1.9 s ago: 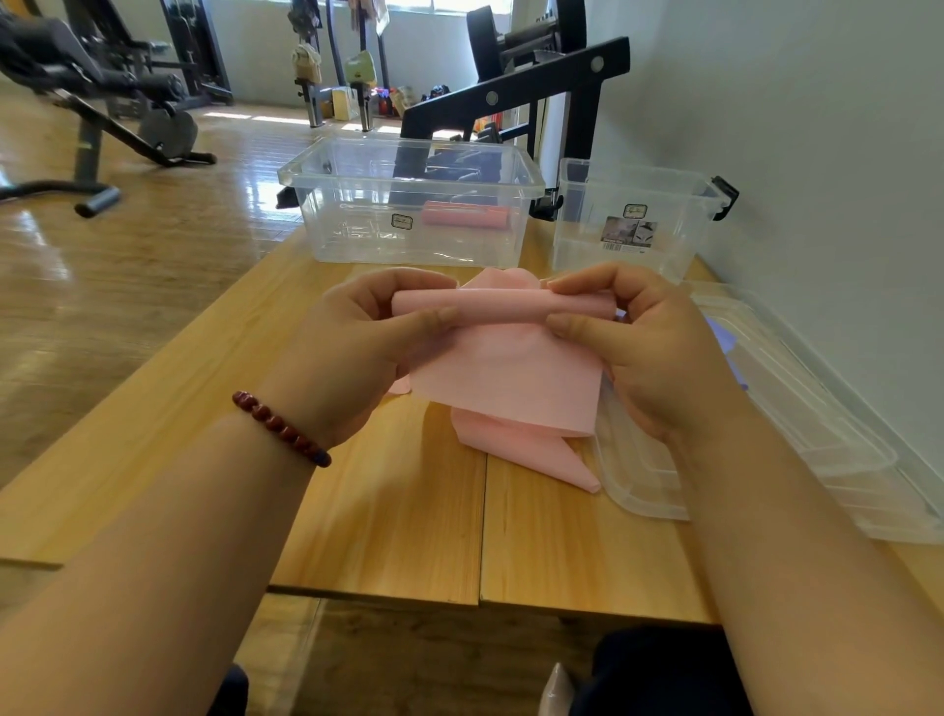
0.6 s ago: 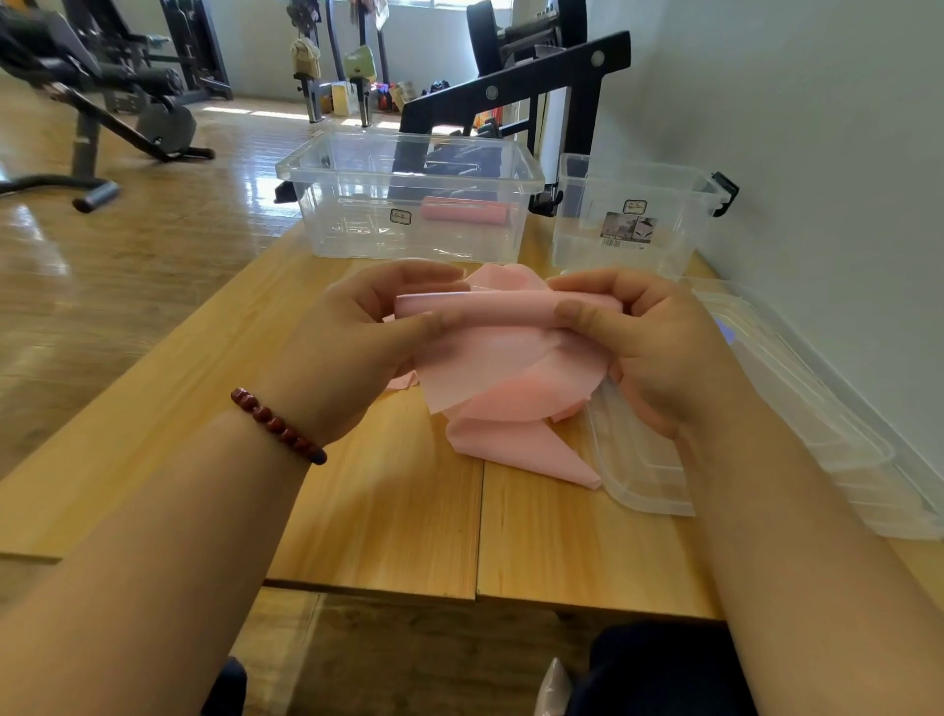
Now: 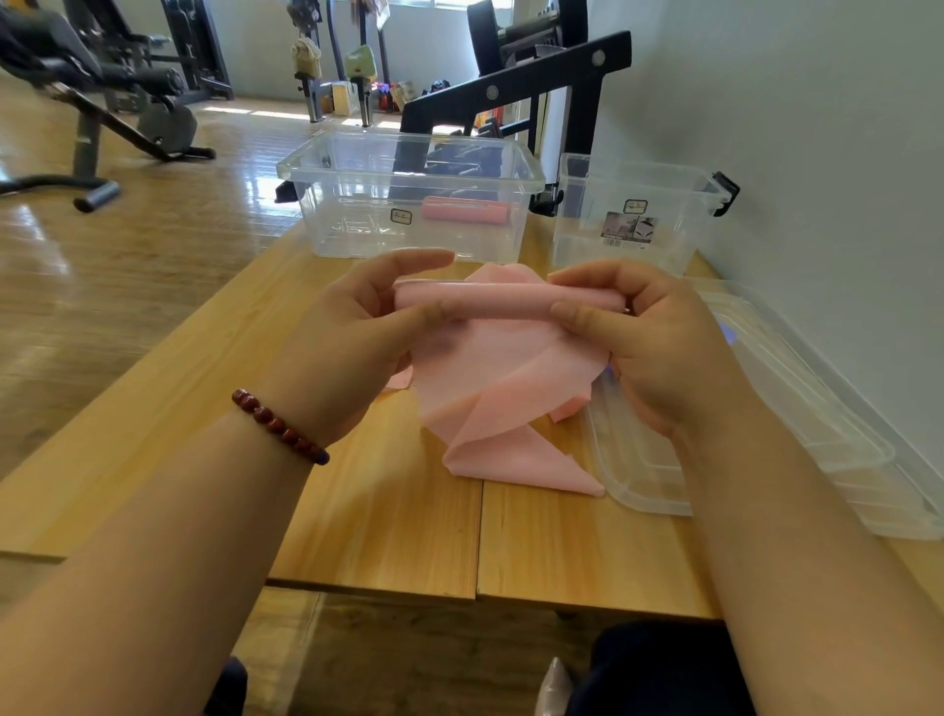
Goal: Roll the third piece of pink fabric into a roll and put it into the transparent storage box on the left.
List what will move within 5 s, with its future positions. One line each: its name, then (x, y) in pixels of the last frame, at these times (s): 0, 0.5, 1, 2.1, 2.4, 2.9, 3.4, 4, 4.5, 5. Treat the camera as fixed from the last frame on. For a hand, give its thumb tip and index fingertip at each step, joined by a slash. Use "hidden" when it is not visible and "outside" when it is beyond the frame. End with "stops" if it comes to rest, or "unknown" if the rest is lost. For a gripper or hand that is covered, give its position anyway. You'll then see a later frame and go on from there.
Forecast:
pink fabric strip: (507, 328) (518, 310) (567, 227) (683, 66) (676, 64) (674, 89) (590, 156) (534, 248) (498, 290) (492, 309)
left hand: (466, 306)/(458, 264) (463, 282)/(455, 242) (490, 172)/(494, 134) outside (536, 11)/outside outside (515, 39)/outside (479, 187)/(493, 212) (442, 240)/(451, 241) (444, 279)/(448, 256)
right hand: (548, 306)/(551, 280) (566, 286)/(573, 251) (620, 175)/(642, 131) outside outside outside (664, 85)/outside (602, 209)/(608, 157) (555, 246)/(563, 208) (539, 281)/(544, 253)

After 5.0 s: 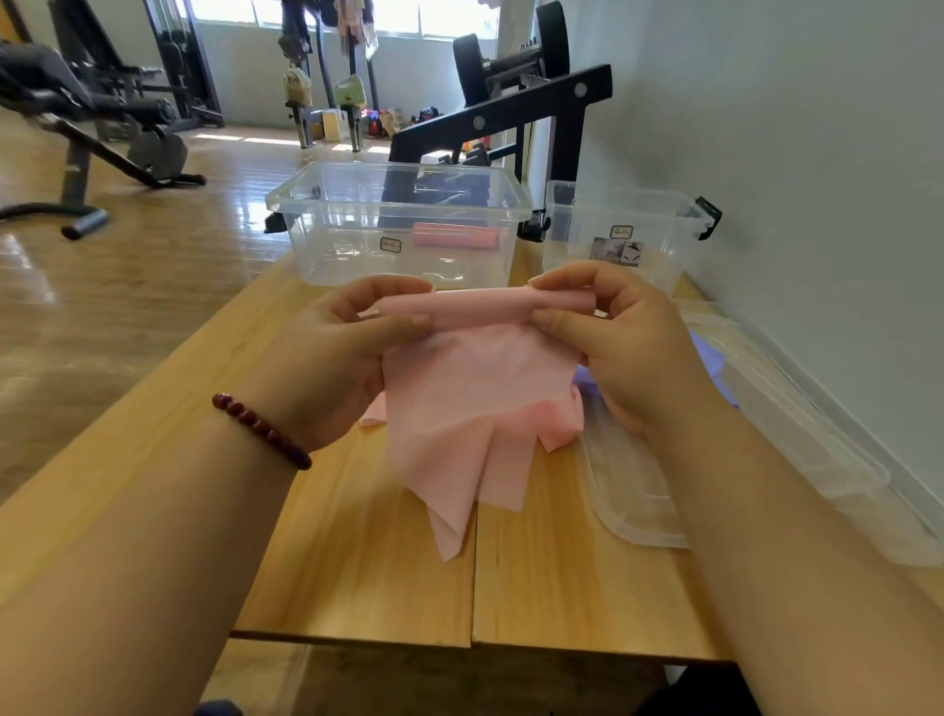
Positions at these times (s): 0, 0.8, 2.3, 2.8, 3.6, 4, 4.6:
pink fabric strip: (482, 343) (487, 360) (482, 360) (486, 363) (478, 363) stops
left hand: (433, 315)/(436, 291) (434, 344)/(445, 310) (419, 345)/(431, 310) (443, 338)/(442, 321) (465, 349)/(451, 310) (455, 358)/(449, 315) (430, 347)/(434, 315)
right hand: (528, 313)/(532, 287) (544, 336)/(554, 309) (537, 342)/(541, 308) (549, 351)/(538, 317) (650, 268)/(585, 227) (567, 290)/(563, 235) (515, 341)/(517, 303)

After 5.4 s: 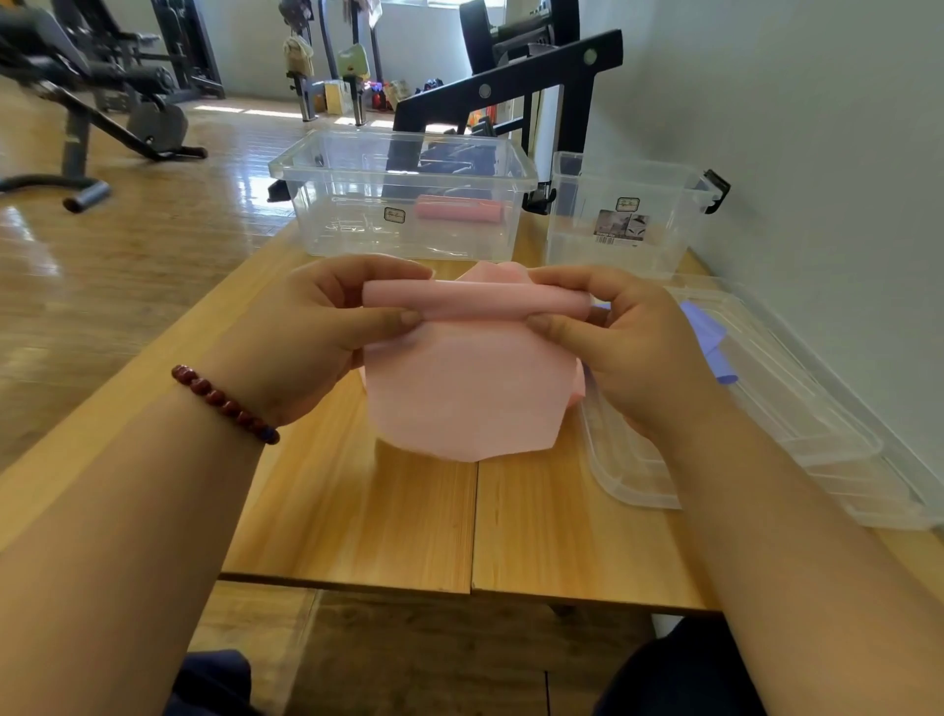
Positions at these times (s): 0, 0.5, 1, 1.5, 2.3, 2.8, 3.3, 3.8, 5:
pink fabric strip: (475, 322) (481, 325) (485, 328) (487, 329) (486, 328) (484, 328) (485, 321) (486, 322) (484, 345)
left hand: (413, 318)/(433, 277) (430, 310)/(446, 290) (437, 318)/(453, 294) (446, 320)/(453, 290) (459, 329)/(458, 300) (462, 333)/(463, 305) (460, 320)/(460, 306) (440, 338)/(459, 309) (472, 364)/(481, 315)
right hand: (530, 317)/(527, 267) (543, 316)/(539, 277) (520, 321)/(530, 289) (519, 321)/(519, 292) (516, 322)/(523, 293) (514, 332)/(522, 309) (532, 322)/(525, 299) (532, 317)/(527, 300) (506, 349)/(495, 326)

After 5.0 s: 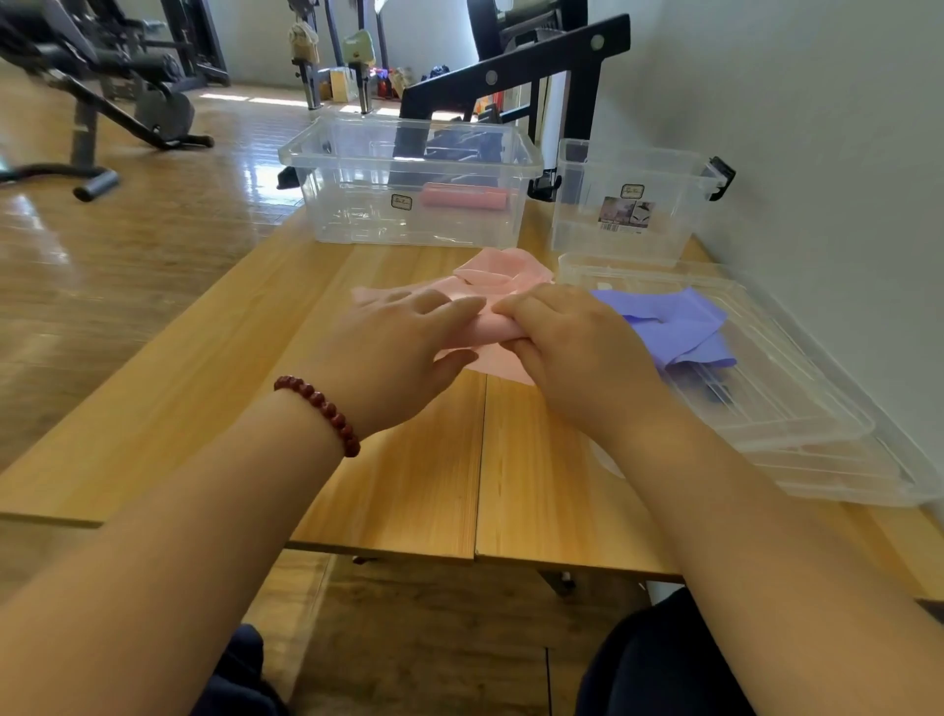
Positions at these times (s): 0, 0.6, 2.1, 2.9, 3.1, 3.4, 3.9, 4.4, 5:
pink fabric strip: (488, 326) (439, 249) (434, 147) (443, 158) (448, 178) (449, 197) (451, 207) stops
left hand: (477, 344)/(486, 297) (415, 248)/(422, 220) (358, 152)/(369, 146) (387, 131)/(384, 141) (390, 140)/(385, 150) (391, 144)/(386, 153) (392, 150)/(387, 160) stops
right hand: (509, 330)/(499, 308) (450, 249)/(448, 232) (462, 115)/(462, 113) (458, 129)/(459, 134) (462, 153)/(461, 154) (466, 172)/(460, 180) (467, 183)/(467, 189) stops

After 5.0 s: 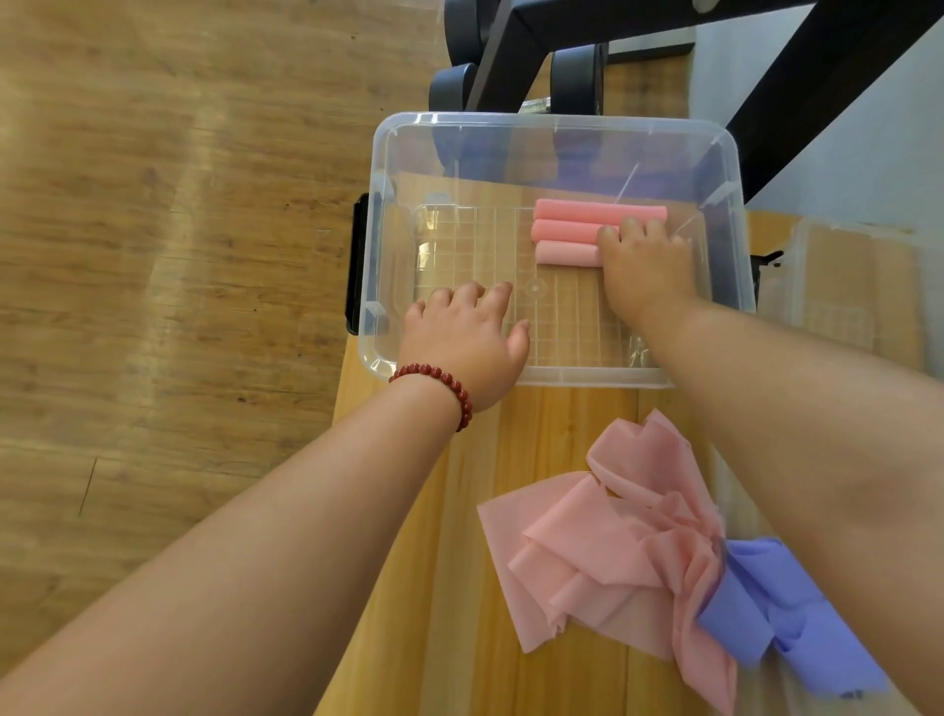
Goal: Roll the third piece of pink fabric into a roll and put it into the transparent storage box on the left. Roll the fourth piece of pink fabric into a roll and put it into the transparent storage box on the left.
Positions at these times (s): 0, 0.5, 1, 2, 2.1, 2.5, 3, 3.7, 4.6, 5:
pink fabric strip: (619, 546) (619, 546) (619, 546) (619, 546) (619, 546) (619, 546) (619, 546) (619, 546) (645, 649) (630, 665)
left hand: (519, 313)/(503, 273) (519, 315)/(502, 277) (518, 311)/(503, 308) (525, 617)/(532, 547) (537, 619)/(537, 549) (581, 589)/(568, 533) (576, 589)/(563, 542) (577, 598)/(566, 553) (601, 688)/(591, 644) (559, 688)/(560, 645)
right hand: (613, 256)/(612, 241) (614, 256)/(611, 241) (606, 255)/(614, 240) (588, 610)/(600, 555) (588, 609)/(602, 552) (596, 595)/(610, 541) (596, 605)/(609, 548) (591, 609)/(602, 560) outside/(636, 673) outside/(654, 695)

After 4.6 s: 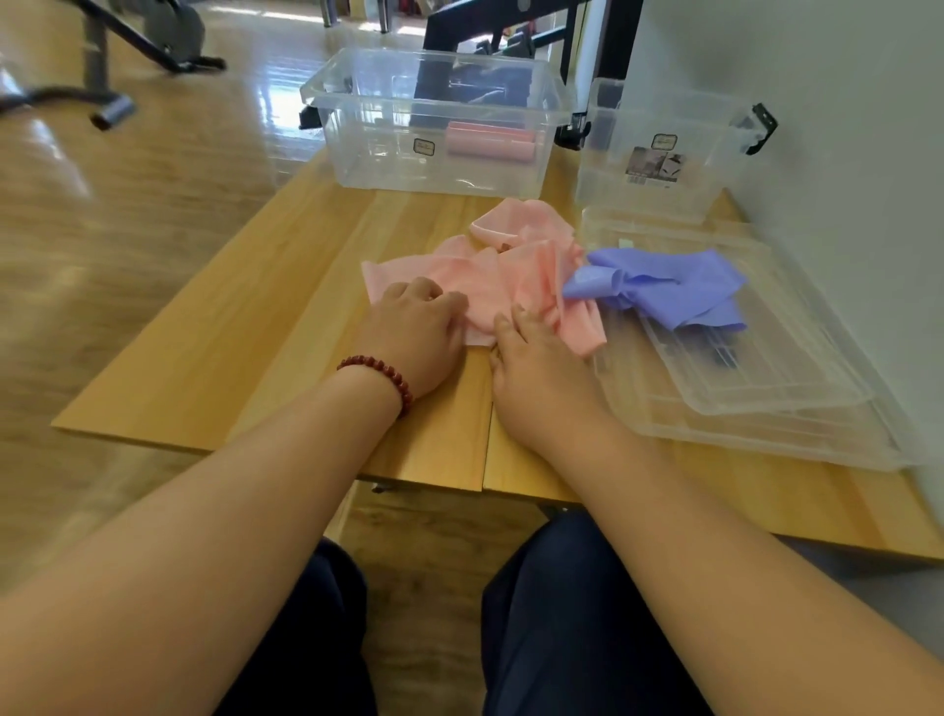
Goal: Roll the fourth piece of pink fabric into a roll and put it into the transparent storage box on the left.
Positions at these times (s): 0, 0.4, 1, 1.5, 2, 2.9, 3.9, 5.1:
pink fabric strip: (501, 276) (488, 286) (470, 293) (478, 321) (502, 328) (516, 310) (529, 299) (523, 254)
left hand: (461, 313)/(460, 307) (416, 293)/(417, 241) (401, 263)/(412, 280) (432, 272)/(444, 287) (459, 283)/(467, 307) (447, 238)/(458, 239) (484, 285)/(487, 265) (478, 190)/(469, 137)
right hand: (494, 346)/(495, 301) (511, 326)/(504, 285) (549, 268)/(533, 219) (472, 322)/(472, 336) (534, 292)/(558, 298) (601, 264)/(604, 241) (607, 228)/(606, 242) (600, 193)/(625, 142)

